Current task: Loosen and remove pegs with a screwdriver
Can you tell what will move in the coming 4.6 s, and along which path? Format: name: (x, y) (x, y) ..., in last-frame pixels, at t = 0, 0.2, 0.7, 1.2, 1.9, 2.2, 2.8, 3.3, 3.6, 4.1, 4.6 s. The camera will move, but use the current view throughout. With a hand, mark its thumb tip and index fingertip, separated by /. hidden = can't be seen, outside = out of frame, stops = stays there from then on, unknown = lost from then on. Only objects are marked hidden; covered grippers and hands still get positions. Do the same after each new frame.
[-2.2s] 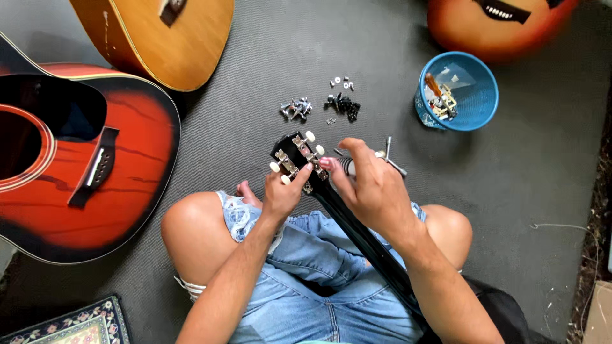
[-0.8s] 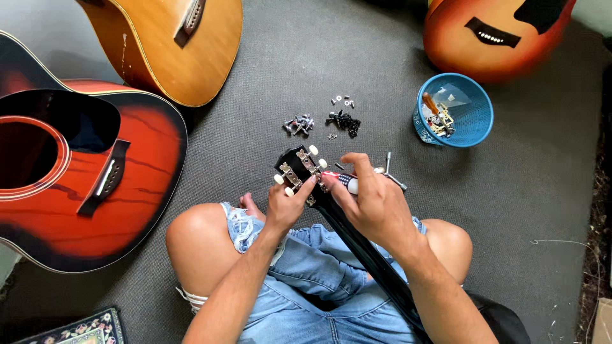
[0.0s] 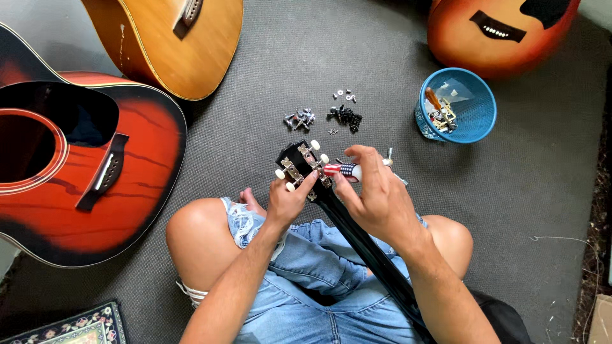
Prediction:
right hand: (337, 176)/(347, 154) (339, 175)/(350, 154) (338, 178)/(348, 152) (344, 175)/(351, 156) (334, 172)/(332, 166) (326, 176)/(323, 167) (321, 174)/(322, 169) stops

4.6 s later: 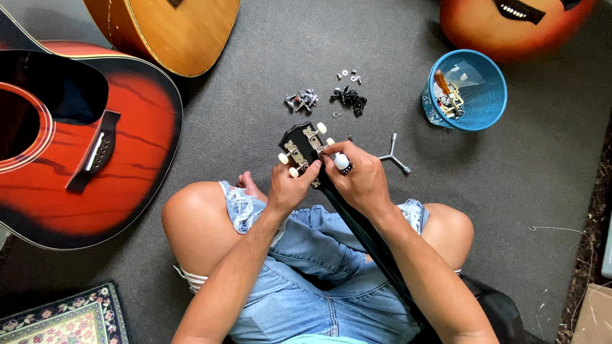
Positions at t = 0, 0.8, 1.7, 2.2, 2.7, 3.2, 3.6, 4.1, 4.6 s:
American flag screwdriver: (342, 163) (341, 163) (343, 163) (345, 163) (392, 133) (361, 141) (357, 141) (392, 125) (353, 161)
small tuner gear with screw: hidden hidden hidden hidden (371, 127) (353, 144) (350, 145) (354, 141) (354, 141)
left hand: (322, 162)/(317, 159) (325, 161)/(318, 159) (322, 162)/(316, 158) (322, 161)/(317, 158) (320, 161)/(314, 163) (321, 159)/(313, 173) (323, 156)/(311, 176) (322, 157)/(313, 169) (326, 157)/(318, 160)
right hand: (325, 158)/(327, 154) (323, 159)/(327, 152) (324, 157)/(327, 153) (327, 157)/(328, 153) (372, 129)/(375, 127) (354, 144)/(358, 145) (350, 145)/(353, 145) (376, 124)/(376, 121) (332, 156)/(333, 153)

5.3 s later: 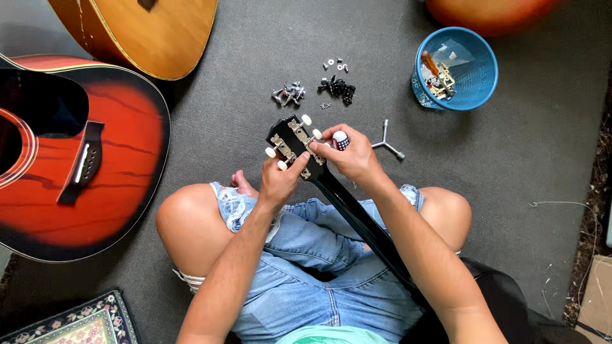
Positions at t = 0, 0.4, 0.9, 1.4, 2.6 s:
American flag screwdriver: (341, 142) (343, 148) (342, 152) (340, 153) (362, 129)
right hand: (313, 146)/(323, 138) (319, 142)/(320, 141) (319, 144)/(314, 139) (320, 147)/(313, 141) (350, 137)/(356, 130)

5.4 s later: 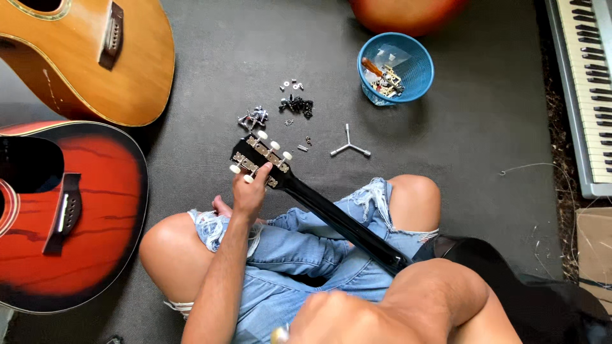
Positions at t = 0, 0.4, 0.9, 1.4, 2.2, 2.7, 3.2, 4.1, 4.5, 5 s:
black acoustic guitar: (359, 234) (352, 240) (346, 234) (344, 235) (335, 236) (326, 235) (326, 230) stops
American flag screwdriver: (281, 335) (304, 217) (326, 210) (326, 211) (322, 207) (297, 146) (260, 136) (253, 147) stops
left hand: (269, 169)/(267, 172) (260, 168)/(207, 155) (245, 159)/(232, 143) (245, 141)/(254, 138) (248, 160)/(243, 131) (243, 165)/(242, 132) (245, 156)/(244, 128) (248, 159)/(246, 131) stops
right hand: outside (283, 223)/(290, 201) (312, 216)/(318, 197) (310, 218)/(315, 195) (309, 213)/(308, 193) (281, 148)/(284, 126) (249, 138)/(256, 124) (246, 154)/(242, 139) (250, 157)/(247, 140) (237, 153)/(251, 148)

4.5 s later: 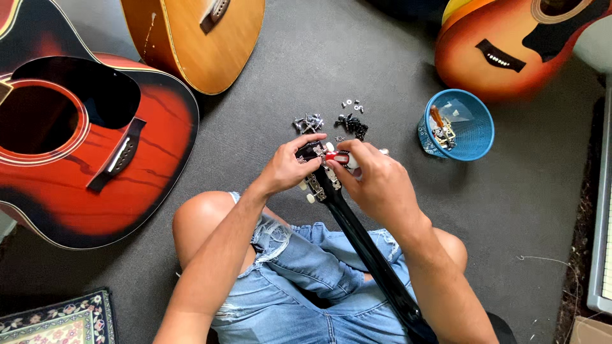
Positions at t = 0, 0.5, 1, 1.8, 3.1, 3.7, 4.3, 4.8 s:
right hand: (335, 164)/(340, 148) (325, 156)/(338, 157) (332, 159)/(340, 154) (330, 161)/(337, 152) (335, 164)/(338, 142) (332, 162)/(338, 142) (328, 153)/(337, 143) (329, 157)/(337, 140)

